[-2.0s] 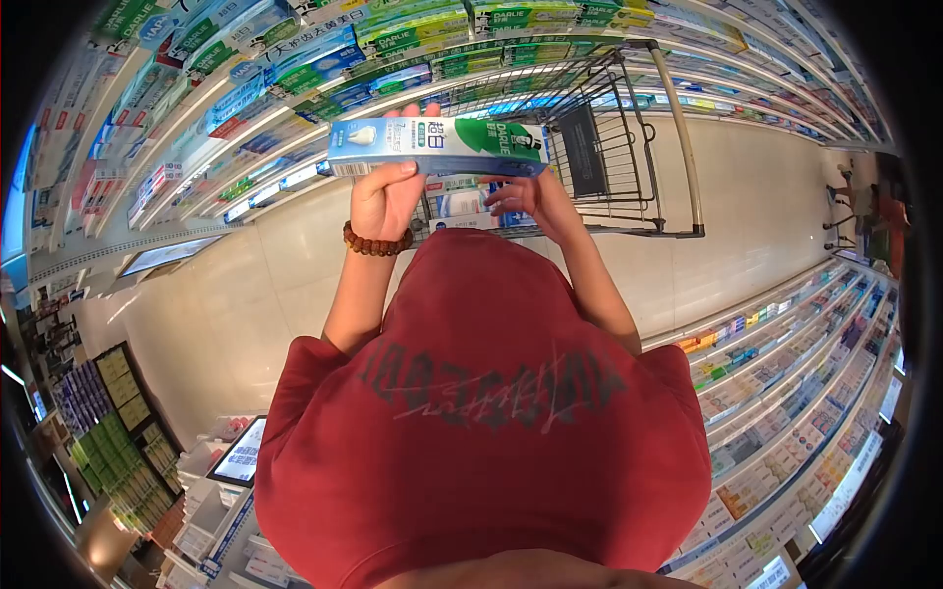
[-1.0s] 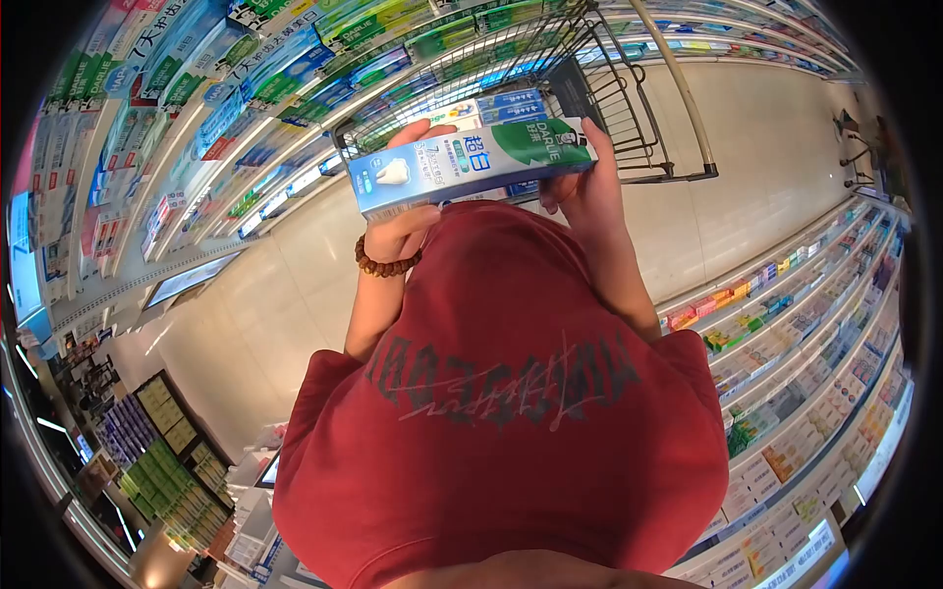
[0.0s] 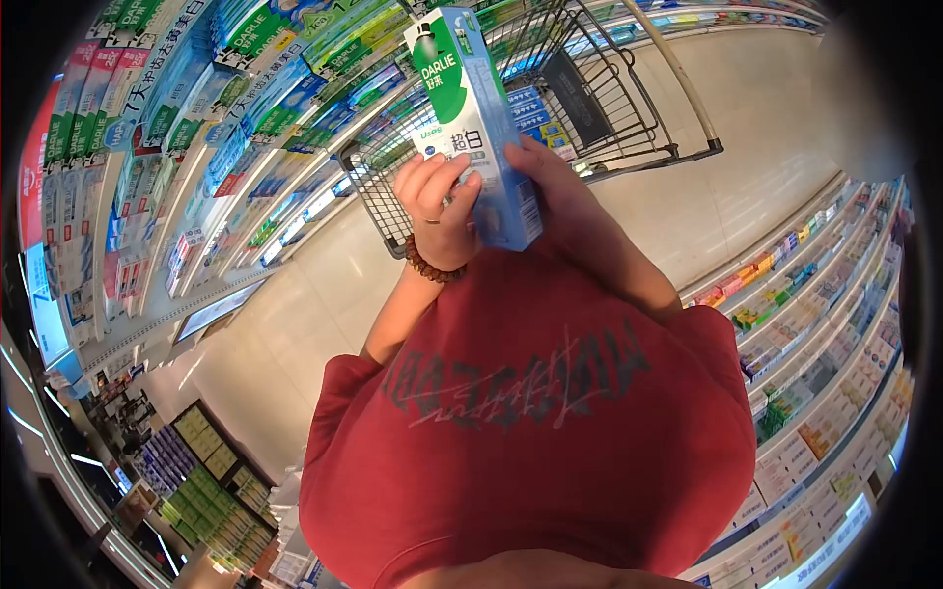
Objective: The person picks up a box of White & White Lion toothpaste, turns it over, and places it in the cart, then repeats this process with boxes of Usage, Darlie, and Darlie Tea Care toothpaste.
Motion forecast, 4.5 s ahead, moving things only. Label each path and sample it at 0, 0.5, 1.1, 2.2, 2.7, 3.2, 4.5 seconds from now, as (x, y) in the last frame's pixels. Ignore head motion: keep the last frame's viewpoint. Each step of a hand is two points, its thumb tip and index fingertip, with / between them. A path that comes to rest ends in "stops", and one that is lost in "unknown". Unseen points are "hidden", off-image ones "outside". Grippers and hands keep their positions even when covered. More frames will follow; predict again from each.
light blue and green Darlie toothpaste box: (474, 130) (511, 214) (497, 206) (498, 215) stops
left hand: (485, 193)/(481, 171) (505, 232)/(498, 173) (484, 232)/(472, 180) (498, 252)/(476, 189) (489, 237)/(477, 190) (490, 242)/(475, 195) (485, 233)/(474, 189)
right hand: (510, 145)/(474, 140) (555, 223)/(520, 182) (588, 175)/(555, 169) (614, 140)/(560, 169) stops

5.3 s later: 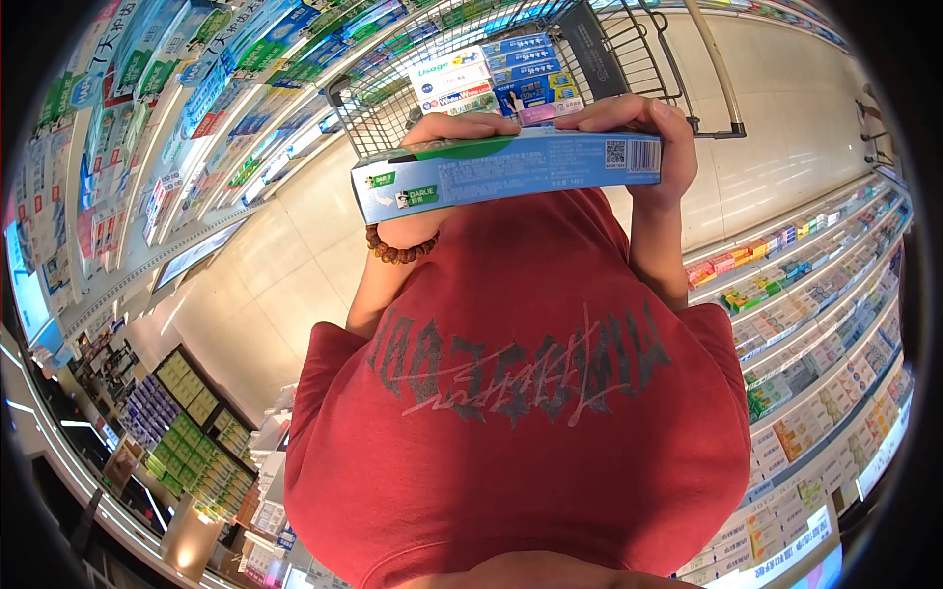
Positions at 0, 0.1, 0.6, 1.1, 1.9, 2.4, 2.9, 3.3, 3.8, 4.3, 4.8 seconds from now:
light blue and green Darlie toothpaste box: (506, 170) (506, 170) (506, 168) (510, 167) (344, 114) (409, 141) (430, 143) (420, 136) stops
light blue and green Darlie toothpaste box: hidden hidden hidden hidden hidden hidden hidden hidden (159, 21) (145, 54) (163, 68)

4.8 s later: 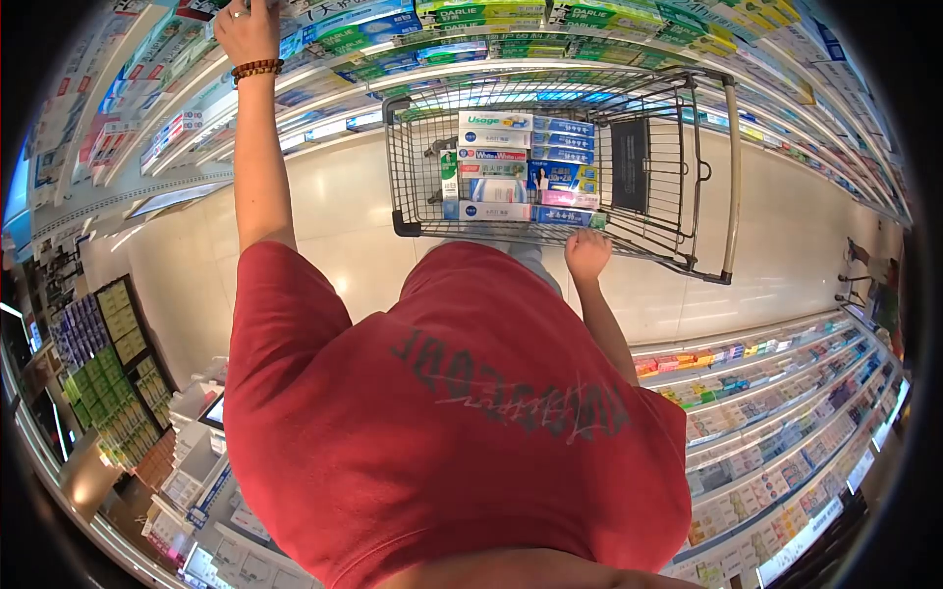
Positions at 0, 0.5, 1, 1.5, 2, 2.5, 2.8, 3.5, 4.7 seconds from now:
light blue and green Darlie toothpaste box: (262, 12) (262, 19) (385, 119) (436, 169) (449, 181) stops
left hand: (266, 3)/outside (259, 38)/(228, 38) (367, 108)/(384, 110) (438, 163)/(423, 164) (447, 177)/(444, 180) (444, 187)/(433, 189) (439, 218)/(432, 221) (407, 207)/(417, 199) outside

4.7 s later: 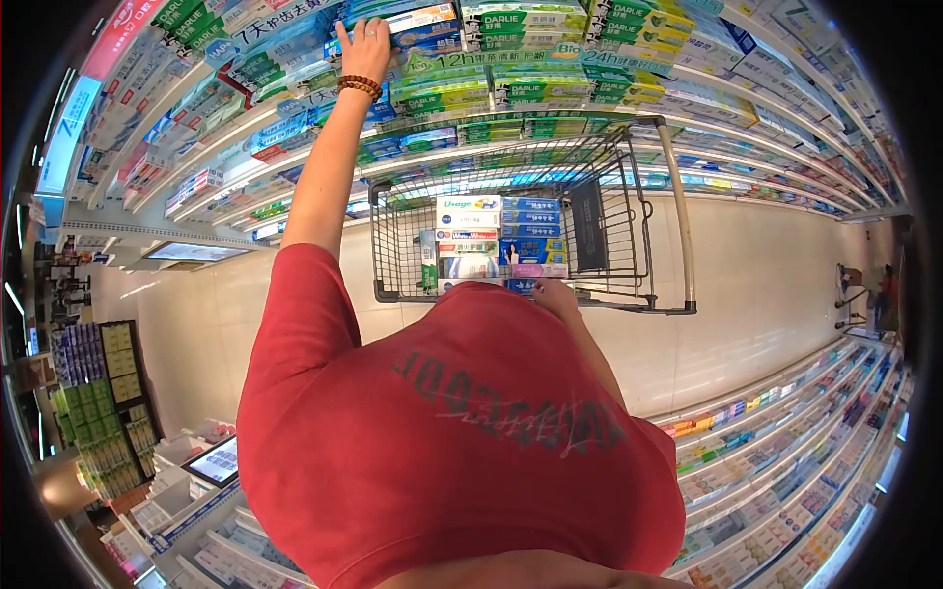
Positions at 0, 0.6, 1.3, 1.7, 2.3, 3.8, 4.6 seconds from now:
dark blue, green and orange Darlie toothpaste box: (386, 43) (488, 243) (538, 233) (543, 250) (545, 261) (528, 291) (528, 288)
left hand: (392, 43)/(386, 21) (493, 255)/(495, 236) (430, 212)/(475, 222) (441, 232)/(475, 208) (437, 254)/(467, 207) (497, 302)/(490, 280) (499, 300)/(486, 280)
right hand: (535, 290)/(538, 288) (536, 212)/(531, 198) (607, 251)/(618, 211) (614, 277)/(634, 211) (619, 286)/(637, 223) (566, 295)/(570, 272) (566, 293)/(567, 277)

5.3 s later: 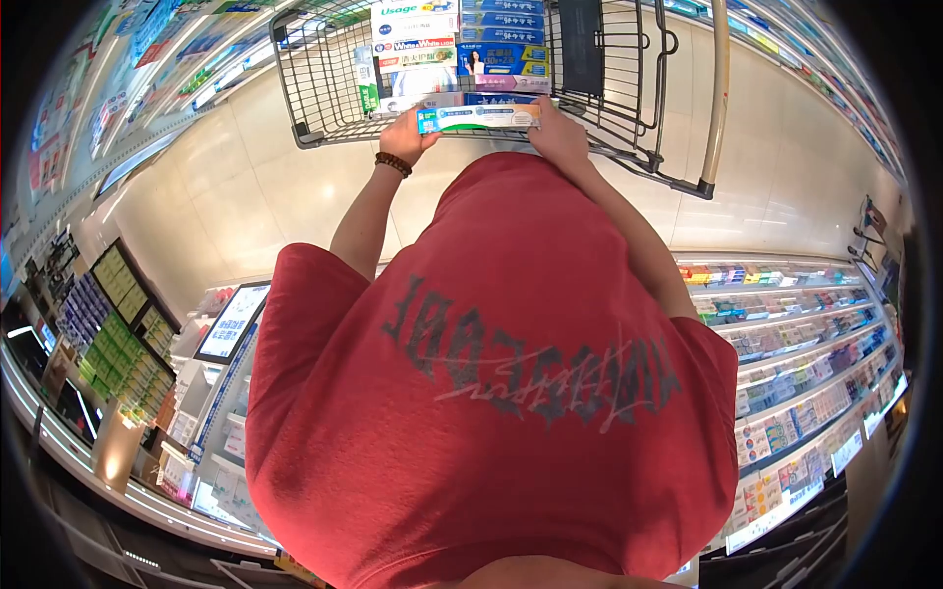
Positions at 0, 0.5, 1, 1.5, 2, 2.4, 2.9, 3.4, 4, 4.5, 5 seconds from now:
dark blue, green and orange Darlie toothpaste box: (479, 118) (478, 118) (479, 116) (481, 114) (486, 111) (490, 108) (551, 110) (574, 152) (585, 175) (561, 188) (546, 180)
left hand: (440, 132)/(422, 110) (439, 132)/(424, 108) (438, 130)/(424, 108) (441, 129)/(425, 107) (439, 130)/(424, 105) (437, 125)/(424, 92) (471, 133)/(423, 49) (464, 200)/(359, 56) (451, 172)/(400, 229) (431, 163)/(366, 233) (434, 147)/(360, 218)
right hand: (535, 129)/(539, 107) (536, 127)/(540, 104) (536, 126)/(540, 105) (536, 125)/(541, 102) (540, 120)/(546, 97) (545, 120)/(559, 92) (619, 138)/(666, 99) (645, 190)/(722, 134) (695, 214)/(735, 114) (668, 224)/(716, 137) (663, 217)/(698, 135)

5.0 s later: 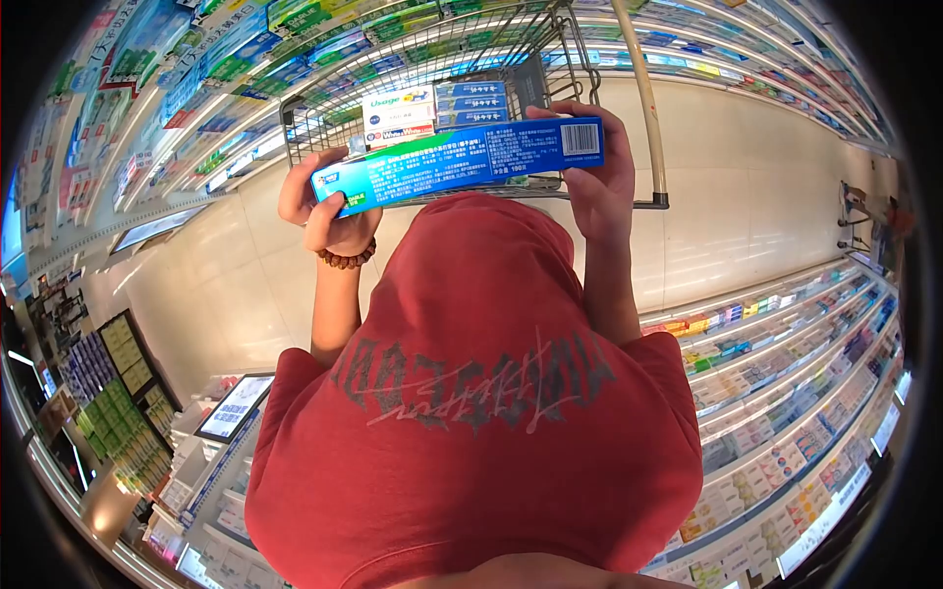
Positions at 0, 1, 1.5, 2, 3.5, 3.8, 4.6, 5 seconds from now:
dark blue, green and orange Darlie toothpaste box: (460, 159) (335, 219) (279, 256) (265, 296) (253, 321) (254, 322) (242, 245) (286, 188)
wire shopping cart: (474, 109) (407, 143) (409, 135) (396, 154) (363, 176) (359, 180) (332, 210) (332, 210)
left hand: (387, 159)/(331, 189) (315, 252)/(264, 219) (274, 278)/(222, 248) (265, 311)/(213, 286) (243, 345)/(200, 323) (244, 344)/(200, 326) (239, 276)/(213, 263) (286, 193)/(270, 171)
right hand: (563, 171)/(574, 104) (487, 165)/(496, 142) (483, 197)/(494, 192) (487, 196)/(495, 169) (484, 203)/(492, 170) (487, 202)/(493, 169) (478, 208)/(502, 201) (478, 227)/(498, 217)

